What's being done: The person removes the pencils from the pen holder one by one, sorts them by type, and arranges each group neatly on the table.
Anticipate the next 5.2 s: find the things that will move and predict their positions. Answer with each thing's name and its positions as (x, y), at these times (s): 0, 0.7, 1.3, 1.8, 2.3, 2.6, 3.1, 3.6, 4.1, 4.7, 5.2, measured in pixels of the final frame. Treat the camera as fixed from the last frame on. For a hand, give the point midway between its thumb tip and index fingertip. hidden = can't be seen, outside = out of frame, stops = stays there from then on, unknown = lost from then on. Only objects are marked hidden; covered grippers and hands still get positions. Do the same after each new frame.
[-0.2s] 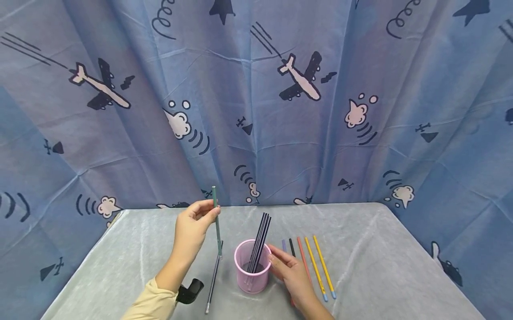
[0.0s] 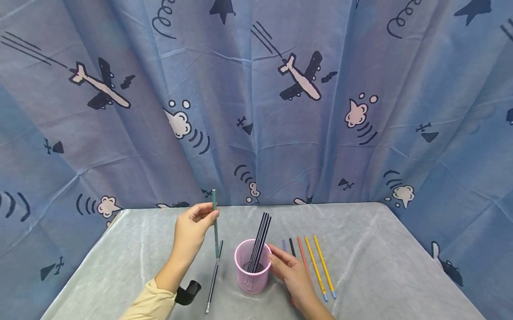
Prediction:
green pencil: (216, 226) (212, 238) (209, 249) (208, 260) (207, 267) (208, 270) (208, 273) (205, 261) stops
left hand: (226, 209) (224, 218) (223, 228) (224, 240) (223, 249) (221, 252) (221, 254) (225, 240) (246, 227) (260, 228) (266, 227)

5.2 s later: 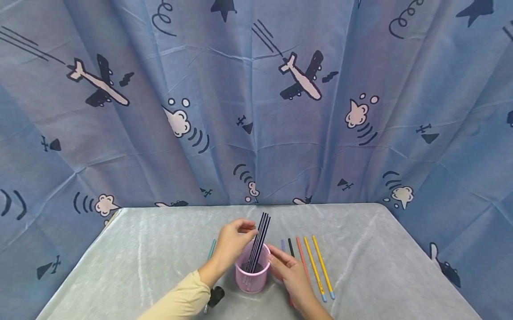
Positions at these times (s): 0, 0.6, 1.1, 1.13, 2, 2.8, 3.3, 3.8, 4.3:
dark striped pencil: (256, 243) (256, 243) (256, 243) (256, 243) (251, 234) (228, 218) (213, 217) (207, 229) (203, 238)
left hand: (265, 227) (269, 227) (269, 226) (269, 226) (263, 215) (236, 198) (221, 198) (218, 207) (217, 213)

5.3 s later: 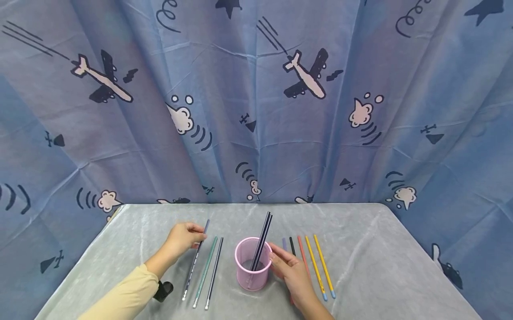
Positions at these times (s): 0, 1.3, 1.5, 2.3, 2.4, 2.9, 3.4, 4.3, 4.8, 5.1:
dark striped pencil: (196, 259) (198, 266) (199, 267) (198, 269) (198, 270) (207, 248) stops
left hand: (215, 233) (215, 245) (216, 246) (214, 249) (214, 249) (217, 239) (235, 226) (264, 220) (275, 222) (277, 223)

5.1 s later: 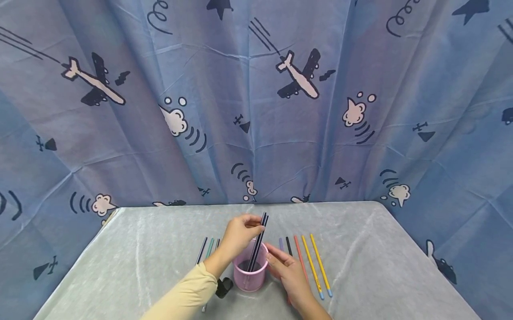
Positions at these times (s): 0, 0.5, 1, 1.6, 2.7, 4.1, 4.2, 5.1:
dark striped pencil: (256, 242) (256, 241) (251, 235) (245, 228) (213, 216) (188, 249) (188, 251) (185, 265)
left hand: (272, 224) (271, 223) (264, 214) (258, 207) (222, 193) (207, 220) (207, 223) (205, 238)

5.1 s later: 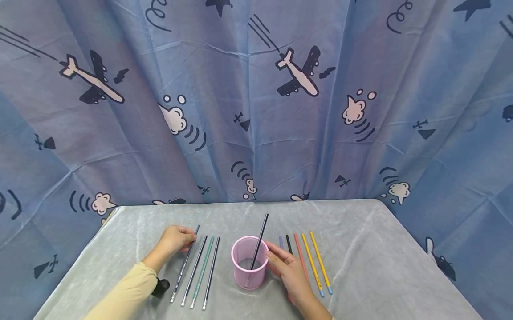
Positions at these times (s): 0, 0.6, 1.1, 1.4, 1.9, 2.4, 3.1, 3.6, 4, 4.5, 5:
left hand: (205, 237) (205, 242) (205, 245) (205, 245) (204, 240) (218, 227) (252, 221) (267, 224) (274, 226) (275, 229) (271, 226)

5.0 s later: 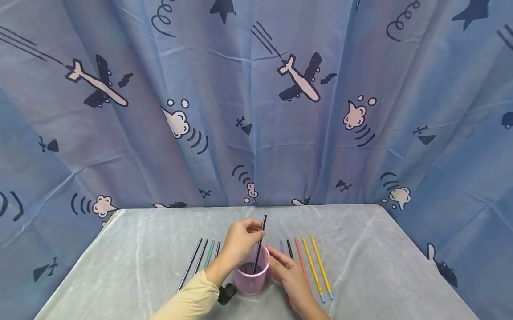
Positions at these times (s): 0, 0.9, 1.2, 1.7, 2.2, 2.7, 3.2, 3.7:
dark striped pencil: (260, 244) (244, 228) (227, 212) (202, 221) (192, 236) (181, 256) (179, 263) (177, 269)
left hand: (273, 229) (254, 206) (232, 191) (214, 197) (206, 210) (201, 228) (199, 237) (199, 244)

